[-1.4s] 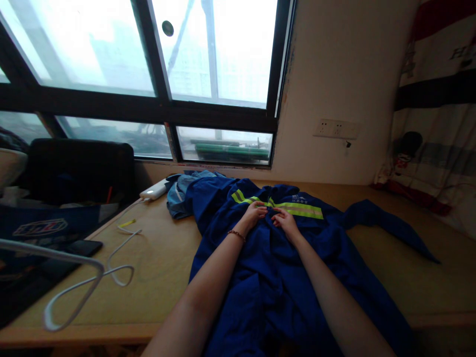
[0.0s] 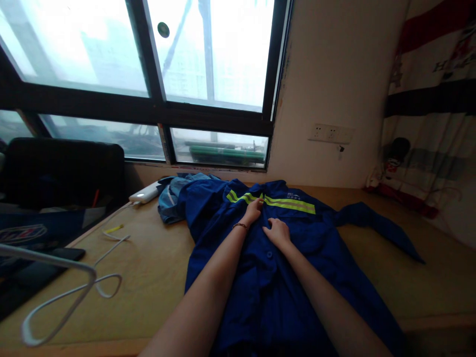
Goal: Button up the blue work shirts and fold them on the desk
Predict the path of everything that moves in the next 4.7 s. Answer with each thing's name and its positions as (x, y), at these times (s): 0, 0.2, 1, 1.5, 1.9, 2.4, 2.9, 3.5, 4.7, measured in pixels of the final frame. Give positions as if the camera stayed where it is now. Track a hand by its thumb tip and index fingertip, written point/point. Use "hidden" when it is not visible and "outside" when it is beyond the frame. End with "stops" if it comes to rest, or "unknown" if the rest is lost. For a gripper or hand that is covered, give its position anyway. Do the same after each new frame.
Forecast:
left hand: (262, 212)/(264, 202) (261, 210)/(266, 198) (262, 226)/(266, 222) (261, 221)/(263, 221) (262, 219)/(260, 216) (263, 220)/(261, 217) (264, 221)/(263, 218) (265, 219)/(261, 220) (261, 219)/(256, 215)

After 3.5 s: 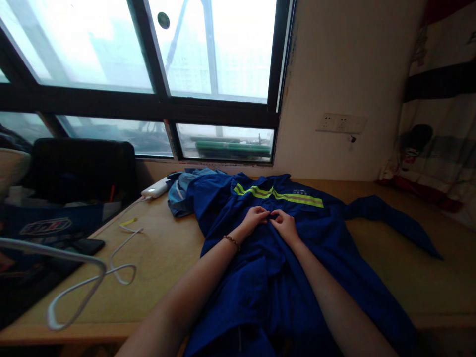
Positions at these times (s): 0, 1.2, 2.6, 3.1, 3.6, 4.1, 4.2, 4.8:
left hand: (271, 213)/(268, 214) (268, 213)/(262, 209) (271, 211)/(268, 206) (275, 213)/(274, 200) (276, 231)/(277, 229) (277, 231)/(275, 229) (277, 229)/(274, 229) (273, 226)/(273, 225)
right hand: (271, 219)/(271, 215) (272, 216)/(272, 213) (287, 234)/(283, 229) (290, 224)/(289, 221) (284, 234)/(287, 232) (285, 227)/(284, 227) (287, 229)/(284, 229) (285, 227)/(280, 224)

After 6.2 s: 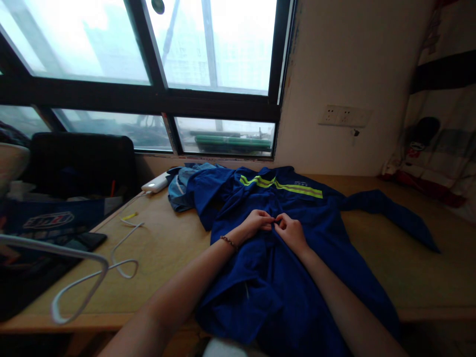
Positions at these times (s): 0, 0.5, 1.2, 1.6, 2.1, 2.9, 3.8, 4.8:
dark blue work shirt with reflective stripe: (278, 231) (277, 231) (277, 231) (277, 231) (277, 231) (278, 216) stops
left hand: (276, 220)/(271, 220) (271, 218)/(269, 216) (272, 219)/(268, 214) (273, 219)/(269, 214) (276, 222)/(270, 215) (266, 205)/(266, 200) (271, 216)/(274, 218) (279, 228)/(273, 226)
right hand: (276, 225)/(275, 222) (276, 224)/(275, 215) (277, 224)/(275, 215) (276, 225)/(274, 215) (282, 229)/(278, 225) (282, 228)/(285, 207) (285, 232)/(288, 228) (284, 225)/(281, 227)

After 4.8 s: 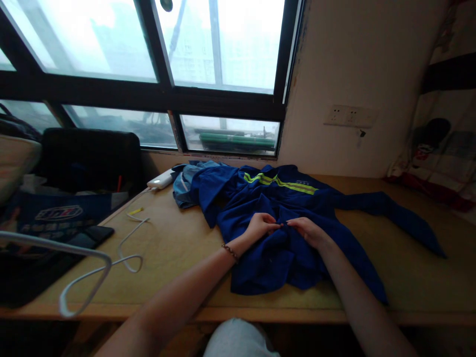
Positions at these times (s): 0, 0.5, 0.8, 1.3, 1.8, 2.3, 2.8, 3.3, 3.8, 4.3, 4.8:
left hand: (282, 227)/(277, 225) (279, 223)/(277, 223) (279, 223)/(277, 224) (281, 221)/(277, 225) (277, 219)/(273, 220) (274, 219)/(269, 215) (273, 219)/(269, 214) (264, 210)/(260, 207) (271, 232)/(270, 228) (269, 225)/(265, 226) (266, 222)/(269, 220)
right hand: (288, 224)/(285, 226) (289, 221)/(285, 223) (287, 223)/(283, 223) (279, 226)/(279, 225) (281, 223)/(279, 220) (279, 223)/(276, 217) (280, 223)/(278, 217) (277, 242)/(270, 228) (294, 211)/(291, 207) (298, 210)/(297, 210) (296, 213)/(297, 211)

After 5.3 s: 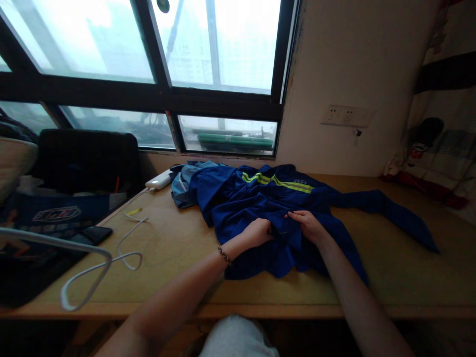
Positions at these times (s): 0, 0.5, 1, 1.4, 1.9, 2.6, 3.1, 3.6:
left hand: (272, 238)/(271, 237) (275, 223)/(273, 223) (276, 222)/(272, 222) (278, 219)/(273, 222) (272, 224)/(267, 217) (268, 223)/(264, 213) (272, 222)/(266, 213) (272, 218)/(267, 213)
right hand: (289, 214)/(285, 216) (283, 219)/(280, 224) (283, 220)/(279, 221) (275, 227)/(277, 223) (275, 224)/(276, 217) (275, 228)/(270, 214) (279, 219)/(273, 215) (278, 219)/(274, 215)

